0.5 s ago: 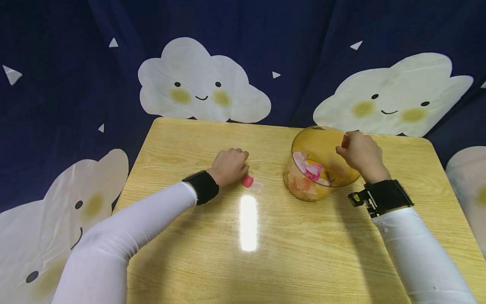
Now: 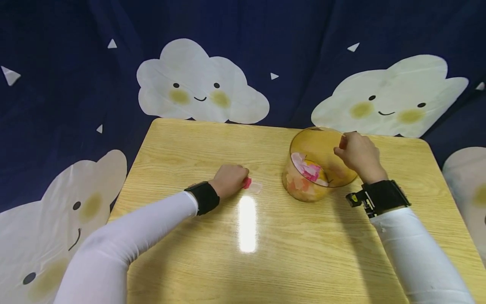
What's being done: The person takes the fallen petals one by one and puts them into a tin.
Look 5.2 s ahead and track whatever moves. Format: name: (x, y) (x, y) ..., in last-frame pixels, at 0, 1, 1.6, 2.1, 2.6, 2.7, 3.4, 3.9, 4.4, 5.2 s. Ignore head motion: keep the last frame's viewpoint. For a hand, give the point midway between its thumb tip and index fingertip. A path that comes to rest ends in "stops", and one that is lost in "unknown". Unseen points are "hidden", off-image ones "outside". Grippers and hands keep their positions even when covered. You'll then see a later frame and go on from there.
deep pink-red petal: (247, 182) (242, 176) (247, 163) (254, 147) (275, 133) (278, 131) (306, 144) (314, 155) (306, 185) (306, 185)
left hand: (246, 180) (241, 176) (246, 164) (252, 149) (272, 134) (276, 133) (304, 144) (308, 155) (309, 161) (261, 157)

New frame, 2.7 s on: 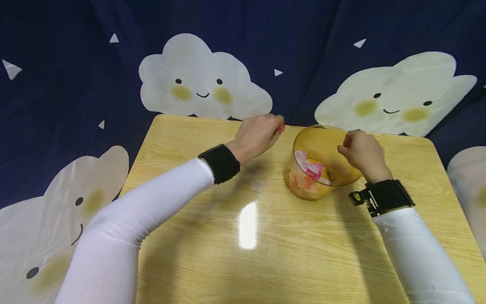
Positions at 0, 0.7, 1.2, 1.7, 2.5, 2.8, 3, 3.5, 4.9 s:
deep pink-red petal: (282, 128) (309, 142) (318, 153) (309, 183) stops
left hand: (280, 131) (308, 142) (312, 153) (313, 159) (264, 155) (260, 173) (261, 180) (258, 182) (269, 140)

